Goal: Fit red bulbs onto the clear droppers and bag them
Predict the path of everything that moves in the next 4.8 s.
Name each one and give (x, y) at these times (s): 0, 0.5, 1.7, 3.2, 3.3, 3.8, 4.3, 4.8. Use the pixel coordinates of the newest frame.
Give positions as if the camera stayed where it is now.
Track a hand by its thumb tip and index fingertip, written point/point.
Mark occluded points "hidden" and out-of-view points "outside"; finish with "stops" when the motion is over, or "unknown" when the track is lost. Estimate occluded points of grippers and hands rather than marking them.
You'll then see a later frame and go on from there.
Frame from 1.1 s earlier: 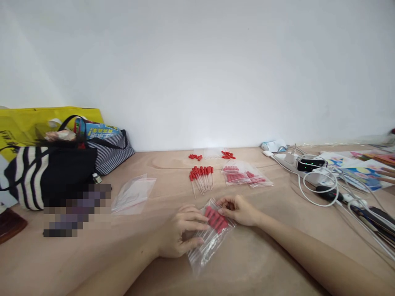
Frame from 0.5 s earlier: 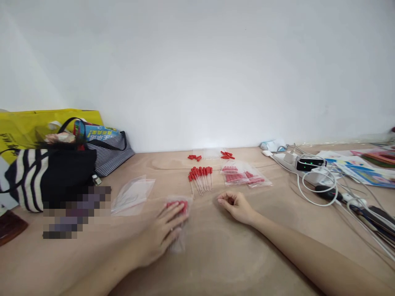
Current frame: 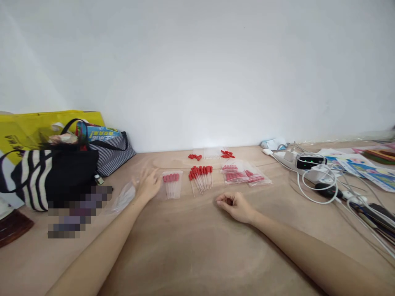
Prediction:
clear zip bag: (127, 196) (140, 188) (204, 212) (208, 209) (208, 209) (212, 204) stops
left hand: (159, 176)/(157, 170) (140, 187)/(136, 184) (191, 201)/(192, 199) (201, 216)/(210, 201) (202, 217)/(213, 204) (184, 183)/(192, 183) (188, 181)/(189, 184) (184, 200)/(188, 202)
right hand: (218, 203)/(217, 206) (219, 204)/(217, 208) (218, 220)/(210, 208) (218, 226)/(213, 191) (215, 230)/(209, 192) (219, 216)/(211, 194) stops

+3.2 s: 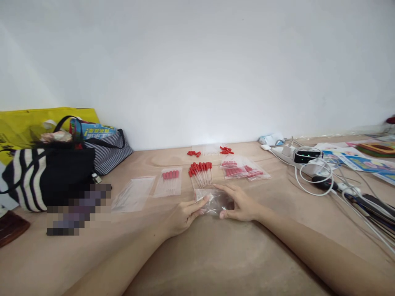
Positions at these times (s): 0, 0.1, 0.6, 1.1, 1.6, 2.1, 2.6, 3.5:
clear zip bag: (211, 203) (211, 203) (214, 199) (215, 196) (214, 198) (214, 200) stops
clear dropper with red bulb: hidden hidden hidden hidden (191, 196) (197, 202) (207, 204) (211, 200)
left hand: (202, 211)/(211, 196) (204, 212)/(213, 199) (184, 179)/(192, 179) (187, 178)/(188, 181) (184, 197)/(189, 199) (203, 203)/(204, 198) (207, 207)/(211, 201) (190, 178)/(191, 180)
right hand: (220, 220)/(213, 186) (216, 224)/(209, 188) (219, 211)/(211, 189) (219, 212)/(210, 190) (219, 212)/(211, 191) (218, 214)/(207, 194) (217, 216)/(207, 196) (222, 215)/(213, 194)

